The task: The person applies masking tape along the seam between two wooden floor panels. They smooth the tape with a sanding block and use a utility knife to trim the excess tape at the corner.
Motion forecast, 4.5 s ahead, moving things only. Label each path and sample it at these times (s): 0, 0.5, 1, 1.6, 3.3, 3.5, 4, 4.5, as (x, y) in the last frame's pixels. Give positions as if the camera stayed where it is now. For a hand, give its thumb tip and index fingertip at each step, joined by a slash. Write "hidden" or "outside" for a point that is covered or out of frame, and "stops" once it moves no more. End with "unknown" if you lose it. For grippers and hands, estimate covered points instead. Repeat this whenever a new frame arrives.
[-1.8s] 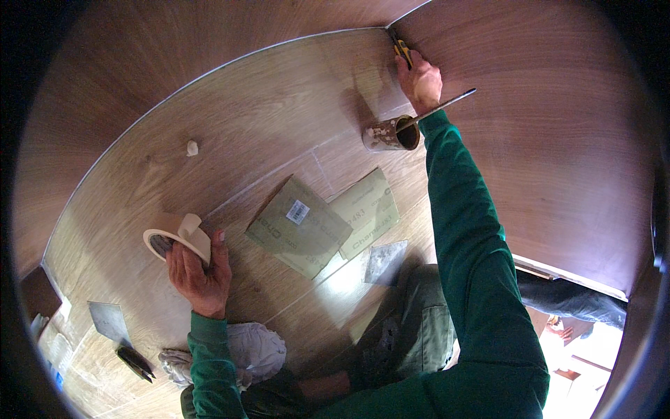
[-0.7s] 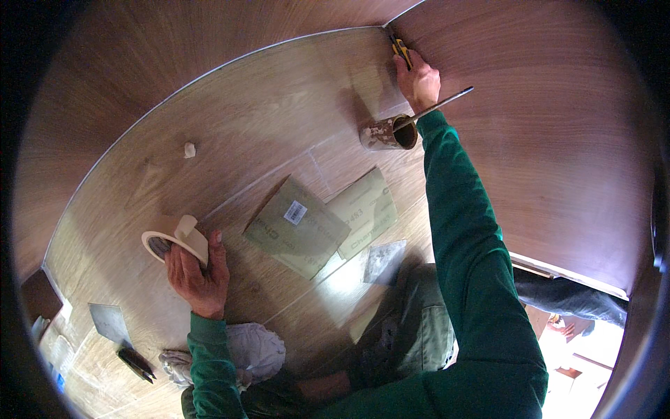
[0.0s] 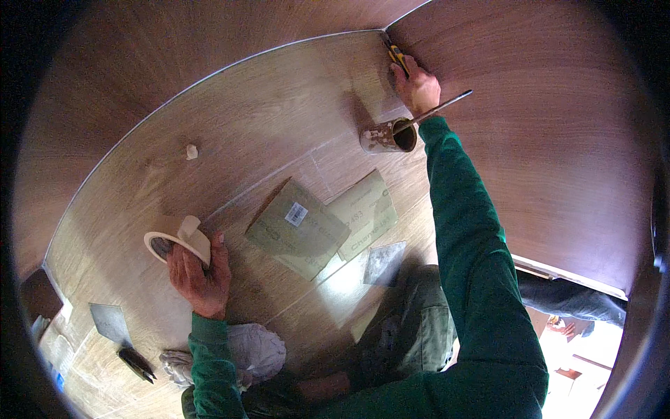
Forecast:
roll of masking tape: (178, 246) (183, 240) (186, 237) (188, 236) (172, 244) stops
yellow and black utility knife: (397, 57) (450, 209) (436, 220) hidden hidden (424, 251) stops
stained can with a stick in it: (388, 137) (388, 137) (388, 137) (388, 137) (387, 137) (395, 141) (420, 172) (420, 172)
left hand: (214, 237)/(191, 225) (221, 232)/(204, 244) (225, 228)/(208, 241) (226, 229)/(209, 233) (213, 231)/(195, 226) (210, 230)/(193, 224) (210, 231)/(194, 224) (212, 234)/(198, 230)
right hand: (393, 67)/(403, 62) (451, 217)/(448, 219) (438, 232)/(441, 222) (206, 163)/(197, 140) (370, 154)/(405, 132) (372, 149)/(397, 131) (438, 187)/(441, 159) (451, 114)/(445, 87)

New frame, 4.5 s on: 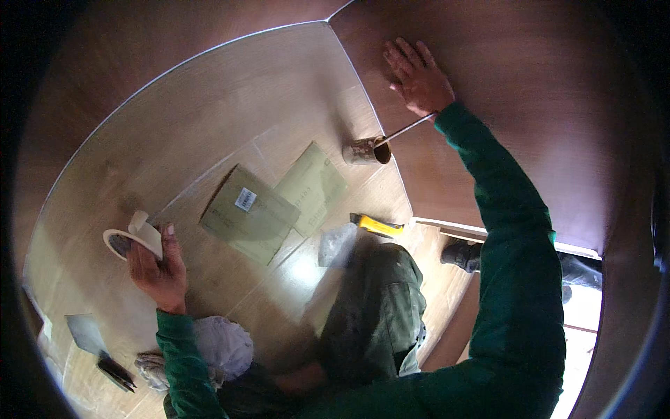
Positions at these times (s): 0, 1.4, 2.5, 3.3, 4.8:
roll of masking tape: (133, 243) (128, 240) (130, 238) (130, 231) (92, 285)
left hand: (169, 229)/(156, 228) (162, 224)/(147, 217) (166, 223)/(152, 220) (164, 217)/(154, 213) (129, 265)/(118, 263)
right hand: (398, 95)/(390, 70) (463, 206)/(453, 187) (453, 209)/(464, 183) (422, 271)/(419, 260) (388, 254)/(393, 242)

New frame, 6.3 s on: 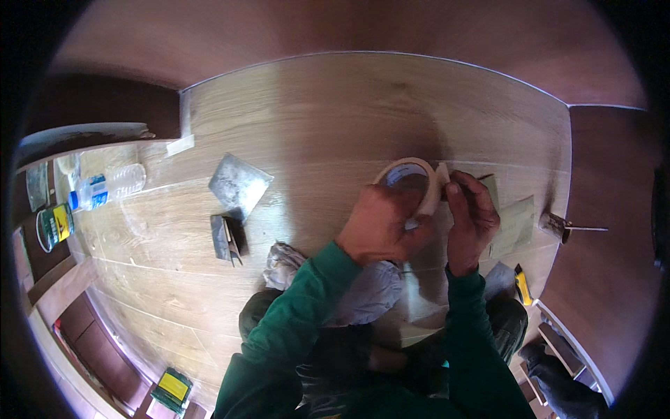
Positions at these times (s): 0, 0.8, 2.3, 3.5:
roll of masking tape: (407, 189) (402, 185) (317, 78) (342, 65)
left hand: (426, 225)/(418, 207) (425, 224)/(421, 197) (334, 93)/(327, 82) (353, 92)/(343, 78)
right hand: (452, 188)/(456, 174) (446, 178)/(450, 165) (556, 107)/(552, 118) (563, 111)/(561, 118)

